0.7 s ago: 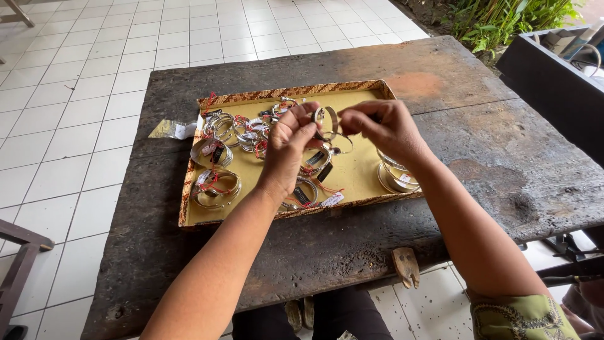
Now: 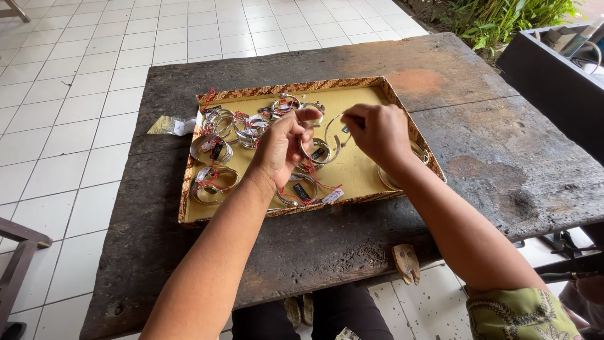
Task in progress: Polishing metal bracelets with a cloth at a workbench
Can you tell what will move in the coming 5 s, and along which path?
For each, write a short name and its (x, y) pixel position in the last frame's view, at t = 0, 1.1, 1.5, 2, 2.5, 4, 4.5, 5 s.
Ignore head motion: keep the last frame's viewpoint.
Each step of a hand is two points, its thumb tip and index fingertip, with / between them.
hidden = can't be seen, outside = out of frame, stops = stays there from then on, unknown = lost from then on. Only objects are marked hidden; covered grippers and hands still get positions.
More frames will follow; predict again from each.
wide patterned silver cuff bracelet: (316, 151) (336, 129) (322, 124) (320, 137) (327, 134) (327, 137) (326, 139) (332, 135)
thin silver open bangle: (337, 131) (386, 119) stops
dark red polishing cloth: (309, 115) (354, 148) (347, 123) (329, 137) (334, 130) (329, 134) (321, 132) (324, 124)
left hand: (305, 128)/(318, 113) (338, 134)/(340, 119) (324, 133)/(326, 124) (324, 141)/(331, 134) (328, 143)/(338, 142) (322, 140)/(332, 142) (323, 139)/(332, 140) (328, 145)/(332, 142)
right hand: (346, 122)/(345, 117) (335, 117)/(337, 133) (352, 117)/(338, 107) (321, 127)/(321, 124) (330, 122)/(326, 120) (334, 125)/(312, 115) (335, 129)/(309, 121) (343, 119)/(319, 112)

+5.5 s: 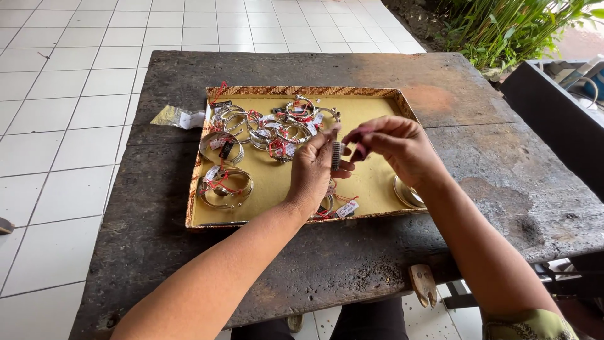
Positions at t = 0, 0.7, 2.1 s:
wide patterned silver cuff bracelet: (336, 156) (360, 149) (363, 156)
dark red polishing cloth: (360, 146) (356, 147) (350, 157)
left hand: (334, 134)/(344, 128) (376, 162)/(365, 134) (374, 174)/(363, 134)
right hand: (363, 139)/(361, 131) (354, 140)/(362, 128) (348, 149)/(360, 150)

